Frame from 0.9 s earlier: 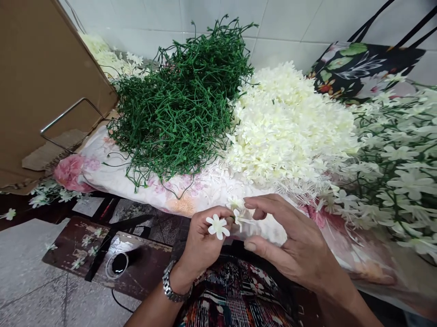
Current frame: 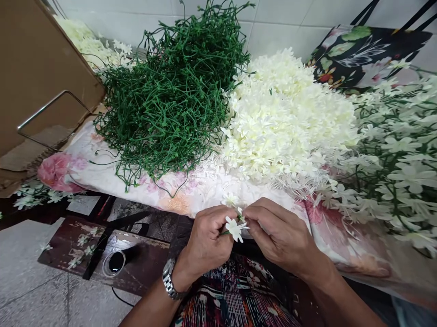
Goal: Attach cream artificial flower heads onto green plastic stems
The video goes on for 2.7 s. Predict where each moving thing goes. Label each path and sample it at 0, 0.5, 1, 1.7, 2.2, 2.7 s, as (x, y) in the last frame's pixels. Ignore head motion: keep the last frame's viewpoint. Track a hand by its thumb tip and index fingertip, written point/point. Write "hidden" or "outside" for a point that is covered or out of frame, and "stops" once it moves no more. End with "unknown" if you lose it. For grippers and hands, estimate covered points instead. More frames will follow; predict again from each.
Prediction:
green stem with cream flower heads: (237, 226) (231, 225) (219, 227) (241, 233) (243, 228) (237, 224)
left hand: (228, 227)/(235, 236) (233, 225)/(240, 237) (232, 221)/(241, 225) (242, 224)/(252, 234) (243, 223)/(249, 236) (237, 222)/(244, 224)
right hand: (253, 217)/(242, 222) (251, 218)/(241, 222) (259, 233)/(256, 228) (260, 221)/(253, 229) (261, 218)/(252, 225) (260, 221)/(253, 220)

